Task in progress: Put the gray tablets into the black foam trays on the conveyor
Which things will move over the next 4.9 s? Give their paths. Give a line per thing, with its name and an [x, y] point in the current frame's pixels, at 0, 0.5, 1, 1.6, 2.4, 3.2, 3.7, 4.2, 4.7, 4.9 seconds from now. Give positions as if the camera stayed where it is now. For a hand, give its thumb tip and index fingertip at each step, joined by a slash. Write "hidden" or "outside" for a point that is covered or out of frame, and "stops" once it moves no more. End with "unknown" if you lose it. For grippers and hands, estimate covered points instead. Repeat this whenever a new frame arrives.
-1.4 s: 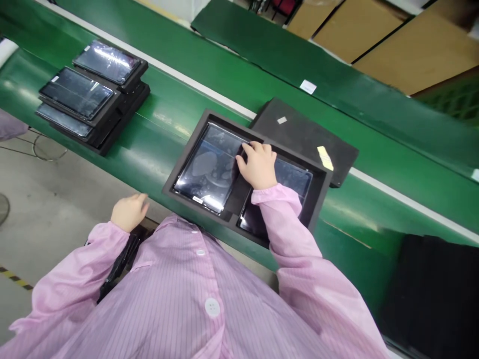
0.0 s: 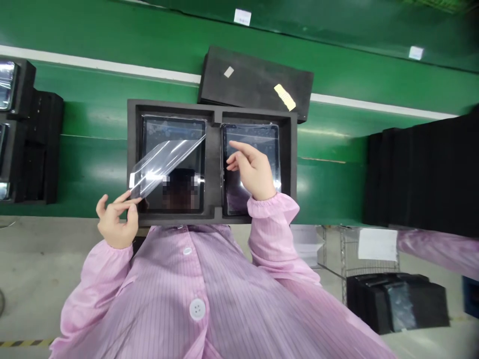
left hand: [131, 204]/[132, 208] [158, 212]/[163, 206] [155, 216]/[163, 209] [152, 211]/[159, 209] [232, 209]/[233, 199] [229, 204]/[219, 193] [230, 202]/[218, 186] [230, 202]/[222, 187] [230, 197]/[221, 184] [230, 186]/[221, 180]
right hand: [233, 151]/[225, 142] [188, 146]/[191, 126] [211, 187]/[227, 194] [220, 162]/[217, 156] [273, 129]/[268, 125] [334, 349]/[319, 343] [322, 350]/[308, 344] [323, 356]/[314, 346] [347, 141]/[332, 127] [290, 168]/[286, 158]

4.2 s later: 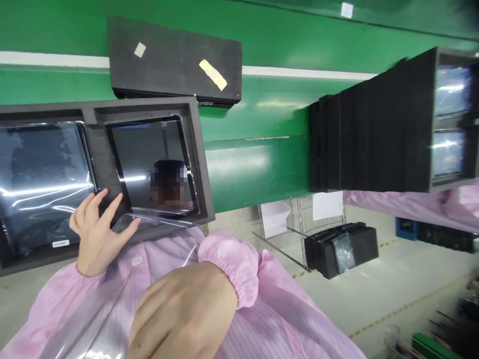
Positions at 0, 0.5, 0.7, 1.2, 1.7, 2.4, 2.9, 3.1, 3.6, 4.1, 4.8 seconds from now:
gray tablet with clear protective film: [43, 186] [43, 186] [43, 186] [43, 186] hidden hidden hidden hidden [36, 209] hidden hidden
gray tablet with clear protective film: [153, 168] [153, 168] [153, 168] [163, 174] [81, 201] [81, 196] [61, 198] [48, 207] [79, 211] [51, 234] [2, 268]
left hand: [135, 213]/[125, 197] [131, 208]/[123, 195] [123, 198]/[122, 190] [139, 197]/[129, 184] [32, 215]/[39, 197] [32, 195]/[20, 201] outside/[19, 189] outside outside unknown
right hand: outside [207, 133]/[197, 116] [184, 166]/[184, 153] [170, 178]/[184, 153] [86, 198]/[106, 189] [88, 188]/[105, 185] [82, 190]/[100, 186] [68, 177]/[87, 161] [63, 256]/[95, 220] [78, 298]/[79, 214] unknown

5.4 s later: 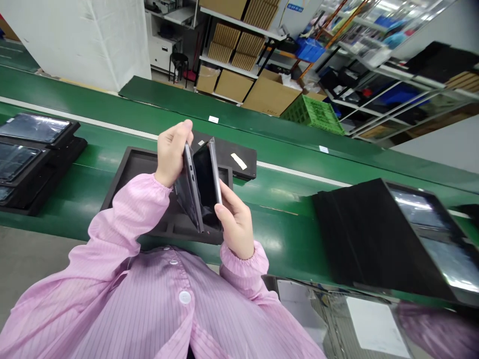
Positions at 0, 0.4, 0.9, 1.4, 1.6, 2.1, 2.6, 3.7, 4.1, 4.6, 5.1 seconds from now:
gray tablet with clear protective film: [210, 182] [219, 179] [236, 192] [230, 189] [226, 192] [218, 192] [210, 196] [220, 192] [225, 194] [227, 192] [228, 188]
gray tablet with clear protective film: [190, 189] [201, 189] [216, 200] [217, 195] [213, 197] [206, 196] [201, 197] [209, 193] [213, 195] [215, 194] [216, 189]
left hand: [185, 112]/[182, 145] [193, 119]/[193, 150] [229, 147]/[218, 161] [224, 141]/[212, 160] [222, 139]/[215, 162] [219, 142]/[220, 153] [215, 136]/[222, 157] [224, 133]/[223, 157] [227, 138]/[227, 160] stops
right hand: [214, 203]/[211, 177] [227, 209]/[217, 183] [239, 201]/[230, 188] [235, 204]/[221, 185] [225, 215]/[220, 185] [215, 212]/[217, 179] [205, 218]/[209, 182] [217, 212]/[214, 180] [220, 200]/[215, 183] [227, 194]/[222, 182] [227, 199]/[224, 178]

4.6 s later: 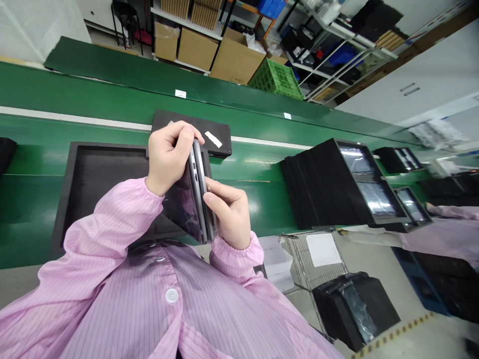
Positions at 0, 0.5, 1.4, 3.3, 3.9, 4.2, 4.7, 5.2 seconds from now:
gray tablet with clear protective film: [202, 189] [202, 183] [184, 194] [173, 179] [163, 179] [165, 179] [166, 187] [168, 200]
gray tablet with clear protective film: [188, 194] [189, 188] [172, 198] [161, 187] [155, 180] [157, 180] [157, 188] [159, 202]
left hand: [194, 118]/[200, 146] [192, 115]/[197, 143] [171, 114]/[190, 134] [134, 107]/[159, 129] [150, 100]/[168, 123] [150, 102]/[168, 123] [142, 109]/[167, 127] [145, 130]/[171, 146]
right hand: [202, 192]/[194, 177] [202, 197]/[195, 172] [190, 225]/[184, 181] [160, 242]/[171, 198] [164, 224]/[166, 189] [167, 218]/[164, 194] [167, 207]/[165, 180] [166, 184]/[167, 161]

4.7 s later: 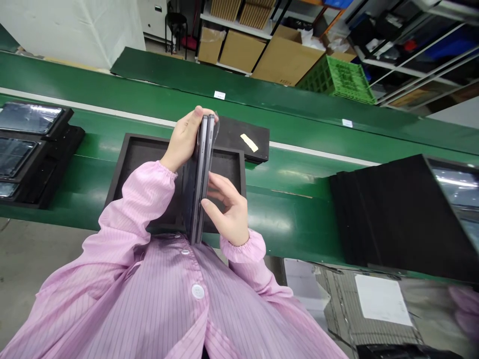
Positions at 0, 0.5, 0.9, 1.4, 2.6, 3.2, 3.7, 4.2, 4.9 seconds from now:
gray tablet with clear protective film: [204, 179] [208, 191] [210, 195] [212, 197] [219, 178] [208, 186] [208, 185] [211, 178] [214, 182]
gray tablet with clear protective film: [196, 179] [200, 191] [200, 194] [202, 197] [207, 184] [198, 186] [197, 185] [200, 178] [201, 182]
left hand: [197, 103]/[213, 123] [203, 121]/[217, 140] [207, 129]/[222, 148] [211, 137]/[226, 153] [186, 108]/[212, 132] [188, 115]/[223, 135] [184, 110]/[219, 133] [188, 105]/[219, 129] [192, 111]/[221, 133]
right hand: [202, 199]/[204, 173] [208, 176]/[213, 154] [213, 171]/[217, 162] [217, 161]/[224, 158] [191, 220]/[220, 179] [185, 240]/[212, 178] [205, 225]/[214, 179] [214, 210]/[215, 174] [212, 216]/[217, 179]

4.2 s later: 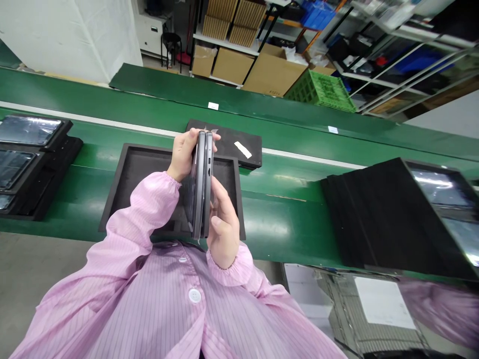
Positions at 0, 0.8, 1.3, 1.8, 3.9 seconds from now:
gray tablet with clear protective film: [207, 184] [210, 188] [219, 204] [206, 185] [231, 184]
gray tablet with clear protective film: [198, 184] [199, 188] [208, 206] [197, 187] [216, 191]
left hand: [185, 119]/[214, 139] [188, 125]/[215, 143] [199, 152]/[218, 157] [187, 122]/[199, 136] [221, 140]/[221, 137]
right hand: [211, 214]/[211, 180] [209, 220]/[213, 185] [188, 229]/[214, 175] [193, 236]/[211, 195] [223, 219]/[222, 201]

